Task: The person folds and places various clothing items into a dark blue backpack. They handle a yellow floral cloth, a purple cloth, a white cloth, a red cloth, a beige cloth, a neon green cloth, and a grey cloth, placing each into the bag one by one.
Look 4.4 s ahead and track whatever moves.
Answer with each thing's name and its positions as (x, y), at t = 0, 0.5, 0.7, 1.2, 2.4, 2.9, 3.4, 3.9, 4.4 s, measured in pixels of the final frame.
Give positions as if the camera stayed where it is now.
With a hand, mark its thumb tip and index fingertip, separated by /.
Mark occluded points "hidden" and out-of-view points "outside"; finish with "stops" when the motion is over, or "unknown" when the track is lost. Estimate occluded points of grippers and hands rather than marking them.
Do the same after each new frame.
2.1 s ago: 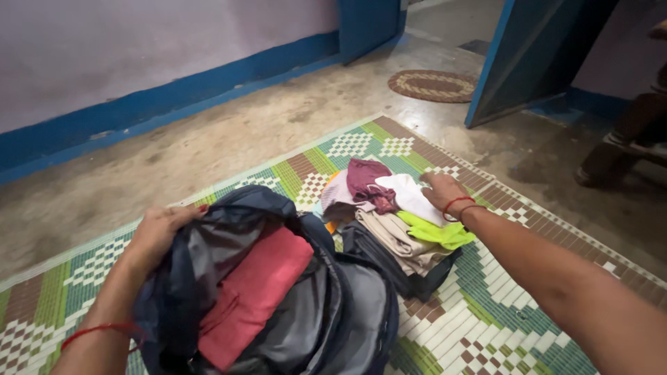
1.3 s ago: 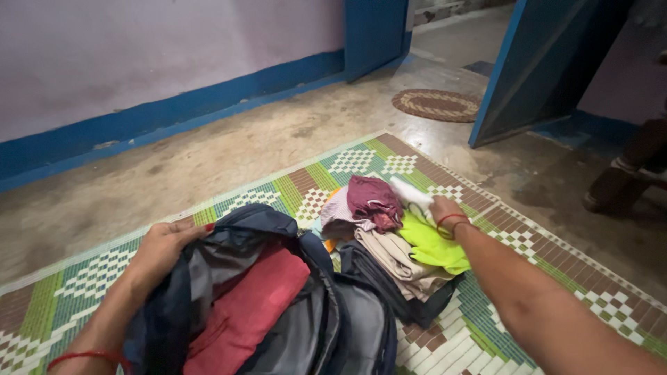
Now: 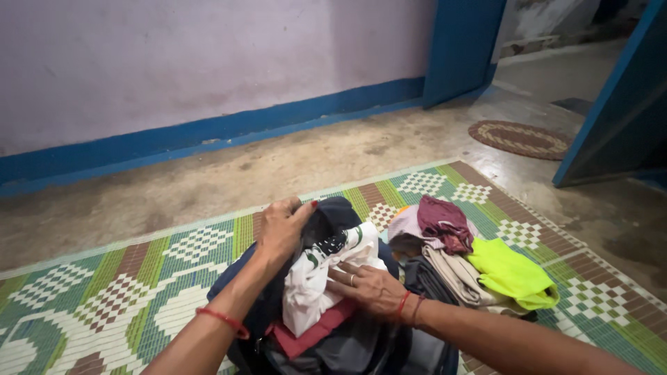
dark blue backpack: (328, 307) (295, 287) (297, 292) (301, 295) (309, 295) (309, 295) (322, 305) (328, 299) (325, 304)
white cloth with green print: (326, 271) (361, 260) (368, 265) (371, 269) (368, 272) (358, 269) (370, 276) hidden hidden
left hand: (314, 205)/(301, 219) (338, 244)/(335, 234) (344, 236)/(339, 237) (360, 232)/(348, 233) (346, 283)/(331, 280) (341, 263)/(328, 262) (352, 296)/(343, 290) (364, 326)/(350, 311) (364, 317)/(361, 313)
right hand: (352, 297)/(326, 279) (320, 312)/(314, 284) (320, 315)/(314, 279) (323, 314)/(315, 283) (303, 338)/(289, 309) (288, 322)/(280, 304) (393, 303)/(380, 279) (428, 283)/(429, 276) (394, 320)/(407, 333)

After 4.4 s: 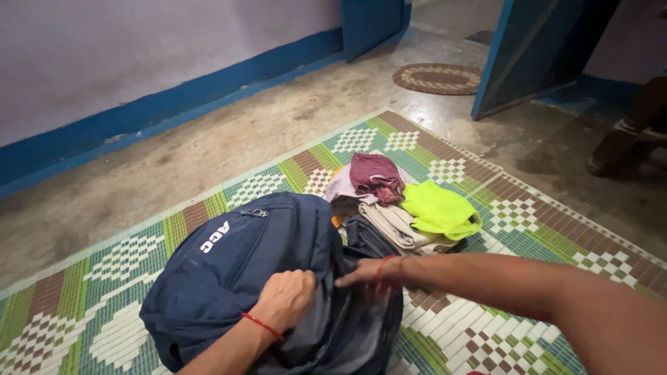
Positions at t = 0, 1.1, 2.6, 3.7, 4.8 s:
dark blue backpack: (269, 286) (283, 283) (239, 275) (236, 270) (235, 279)
beige folded cloth: (401, 229) (401, 229) (401, 229) (395, 233) (393, 211)
left hand: (308, 289)/(306, 286) (288, 257)/(276, 242) (250, 232)/(240, 212) (265, 234)/(260, 238) (267, 236)/(257, 234)
right hand: (340, 283)/(355, 291) (380, 290)/(387, 295) (392, 217)/(396, 213) (394, 224)/(397, 217) (398, 204)/(402, 195)

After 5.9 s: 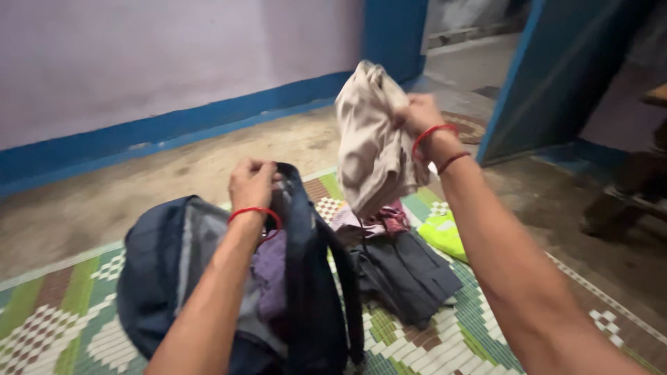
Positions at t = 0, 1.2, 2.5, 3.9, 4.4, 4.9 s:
dark blue backpack: (245, 281) (266, 300) (255, 291) (259, 286) (251, 290) (255, 296)
beige folded cloth: (375, 141) (232, 240) (233, 274) (254, 282) (254, 282) (268, 274)
left hand: (268, 161)/(270, 165) (216, 222)/(190, 201) (220, 217)/(218, 212) (266, 191)/(263, 200) (277, 234)/(258, 252) (252, 241)/(246, 242)
right hand: (396, 120)/(391, 110) (263, 200)/(263, 204) (241, 192)/(253, 163) (276, 174)/(275, 182) (263, 188)/(263, 167) (279, 249)/(279, 257)

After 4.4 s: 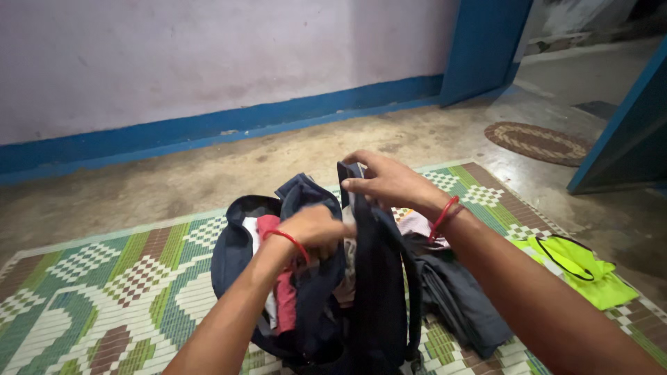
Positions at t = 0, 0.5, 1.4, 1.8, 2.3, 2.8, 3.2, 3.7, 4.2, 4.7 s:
dark blue backpack: (318, 281) (318, 287) (318, 279) (321, 277) (317, 275) (301, 272) (310, 256) (327, 257) stops
beige folded cloth: (348, 260) (345, 268) (349, 240) stops
neon green cloth: (578, 271) (578, 271) (578, 271) (578, 271) (578, 271) (578, 271) (578, 271) (578, 271) (556, 250) (575, 247)
left hand: (350, 232)/(328, 246) (324, 234)/(317, 234) (333, 194)/(330, 206) (332, 193)/(318, 188) (352, 192)/(346, 184) (356, 205)/(348, 194) (322, 163)/(327, 162) (491, 215)/(480, 186) (509, 271)/(502, 224) (485, 289)/(475, 243)
right hand: (346, 184)/(345, 164) (353, 246)/(350, 254) (346, 186)/(349, 192) (346, 195)/(353, 169) (353, 195)/(349, 175) (460, 202)/(457, 199) (522, 282)/(522, 286) (529, 275)/(526, 279) (559, 263)/(560, 264) (541, 278)/(569, 245)

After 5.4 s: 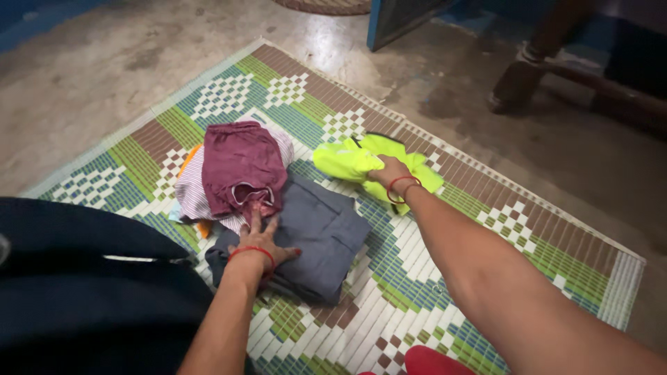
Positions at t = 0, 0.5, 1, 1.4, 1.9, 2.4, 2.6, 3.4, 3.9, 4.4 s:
dark blue backpack: (94, 292) (94, 292) (94, 292) (94, 292) (94, 292) (120, 324) (108, 331) (120, 311) (123, 300) (115, 317)
neon green cloth: (375, 167) (279, 121) hidden hidden hidden hidden hidden hidden outside outside
left hand: (301, 255)/(277, 214) (266, 218)/(250, 195) outside unknown
right hand: (368, 175)/(373, 160) (300, 119)/(296, 102) outside unknown

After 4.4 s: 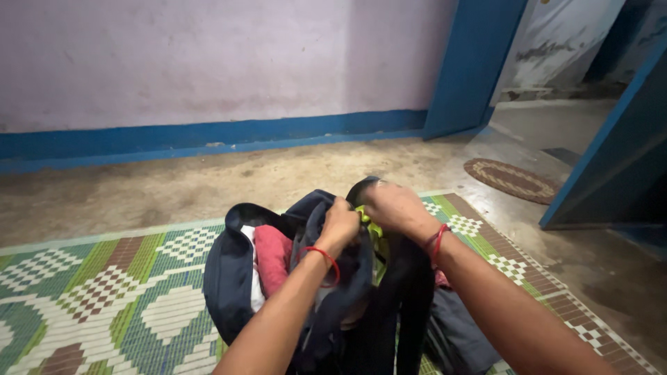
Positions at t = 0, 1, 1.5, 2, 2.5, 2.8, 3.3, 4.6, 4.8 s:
dark blue backpack: (325, 292) (330, 283) (335, 288) (339, 286) (339, 285) (345, 281) (355, 267) (343, 276) (343, 273)
white cloth with green print: (253, 273) (253, 273) (253, 273) (253, 273) (253, 273) (253, 273) (302, 271) hidden hidden
left hand: (355, 212)/(352, 213) (250, 226)/(241, 227) (264, 233)/(251, 250) (253, 181)/(258, 189) (267, 183)/(269, 193) (267, 186)/(265, 200) (287, 192)/(288, 206) (349, 197)/(333, 213) (372, 207)/(356, 188)
right hand: (368, 209)/(365, 202) (326, 254)/(312, 204) (373, 225)/(394, 197) (379, 188)/(393, 194) (384, 195)/(395, 193) (342, 205)/(337, 181) (282, 241)/(287, 238) (454, 223)/(445, 219) (468, 257)/(462, 254)

